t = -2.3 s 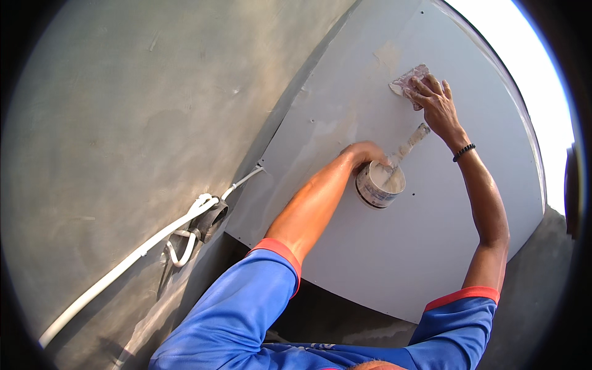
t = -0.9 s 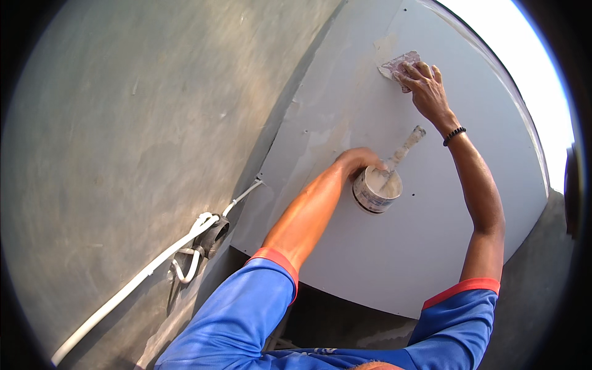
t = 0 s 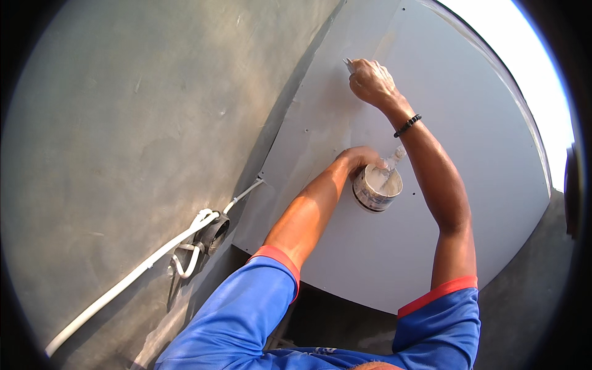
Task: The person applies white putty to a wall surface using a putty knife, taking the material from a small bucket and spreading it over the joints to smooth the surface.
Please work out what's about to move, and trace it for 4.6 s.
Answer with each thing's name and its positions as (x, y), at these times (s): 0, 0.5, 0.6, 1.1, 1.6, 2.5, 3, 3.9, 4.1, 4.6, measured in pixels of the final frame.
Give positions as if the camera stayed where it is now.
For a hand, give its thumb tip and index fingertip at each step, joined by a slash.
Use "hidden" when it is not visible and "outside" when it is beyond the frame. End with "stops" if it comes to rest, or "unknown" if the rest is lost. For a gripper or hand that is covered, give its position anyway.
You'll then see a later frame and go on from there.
small putty bucket: (377, 187) (375, 188) (373, 189) (379, 189) (377, 188) (376, 188) (374, 188) (373, 189) (373, 201) (395, 192)
wide red putty scraper: (351, 66) (387, 44) (375, 38) (386, 22) (398, 31) (348, 44) (425, 94) (429, 178) (429, 179) (434, 184)
long-handled putty-covered knife: (395, 160) (399, 156) (400, 155) (404, 151) (403, 150) (390, 165) (400, 150) (398, 151) (399, 162) (409, 151)
left hand: (386, 168)/(377, 168) (388, 169)/(381, 166) (388, 168)/(380, 168) (386, 169)/(376, 168) (385, 166)/(376, 167) (383, 168)/(375, 169) (383, 168)/(373, 168) (383, 168)/(373, 168) (383, 179)/(376, 178) (401, 168)/(395, 171)
right hand: (358, 74)/(360, 76) (355, 33)/(362, 30) (342, 36)/(347, 33) (398, 37)/(390, 27) (401, 25)/(401, 31) (349, 44)/(350, 43) (438, 103)/(433, 100) (437, 187)/(435, 182) (437, 189)/(435, 183) (441, 193)/(438, 185)

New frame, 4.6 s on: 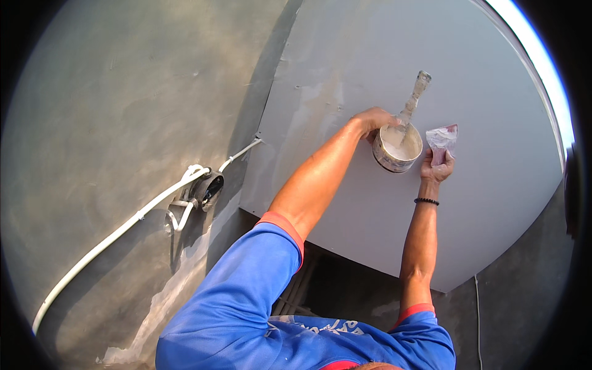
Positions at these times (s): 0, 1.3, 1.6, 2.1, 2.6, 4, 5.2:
wide red putty scraper: (441, 142) (352, 22) (379, 42) outside (342, 86) (297, 77) (350, 82)
long-handled putty-covered knife: (411, 105) (405, 109) (407, 110) (402, 100) (414, 76) (415, 80) (408, 111)
right hand: (449, 152)/(446, 144) (378, 36)/(357, 26) (400, 60)/(382, 49) (369, 6)/outside (362, 83)/(346, 81) (310, 75)/(299, 77) (359, 82)/(351, 83)

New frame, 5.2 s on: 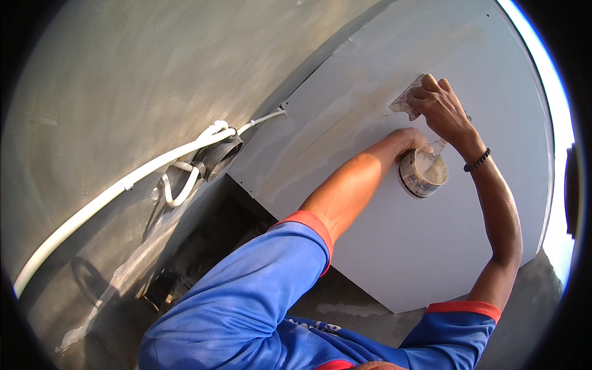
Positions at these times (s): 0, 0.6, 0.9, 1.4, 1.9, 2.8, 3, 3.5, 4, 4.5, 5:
wide red putty scraper: (409, 98) (423, 65) (440, 86) (399, 84) (476, 19) (465, 12) (462, 11) (394, 69) (481, 21) (376, 74) (450, 38)
long-handled putty-covered knife: (438, 146) (442, 144) (442, 143) (455, 129) (444, 137) (446, 142) (441, 135) (453, 129) (442, 139) (455, 130) (445, 141)
right hand: (417, 103)/(409, 100) (438, 84)/(423, 71) (456, 90)/(444, 81) (406, 103)/(397, 94) (491, 38)/(481, 22) (506, 37)/(503, 27) (466, 27)/(460, 15) (411, 94)/(403, 76) (488, 40)/(483, 25) (393, 93)/(384, 79) (456, 49)/(453, 43)

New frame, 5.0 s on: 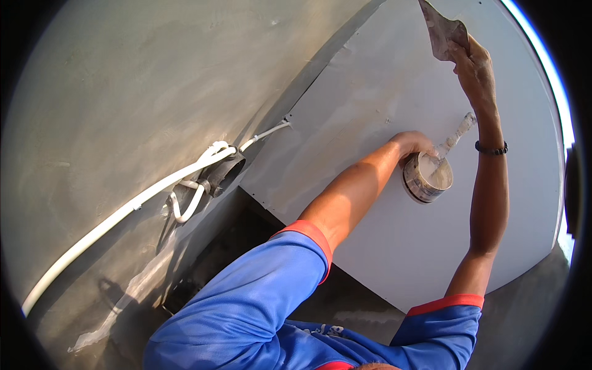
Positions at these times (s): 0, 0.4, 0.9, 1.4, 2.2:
small putty bucket: (427, 178) (423, 179) (424, 180) (417, 173) (374, 202)
wide red putty scraper: (443, 32) (463, 140) (472, 185) (455, 179) (455, 177)
long-handled putty-covered knife: (452, 141) (452, 141) (452, 141) (447, 135) (396, 149)
left hand: (436, 154)/(429, 156) (441, 158)/(431, 158) (435, 157)/(426, 158) (431, 152)/(422, 155) (380, 175)/(378, 178)
right hand: (451, 42)/(447, 37) (479, 152)/(473, 146) (479, 196)/(478, 188) (460, 191)/(459, 182) (461, 186)/(460, 182)

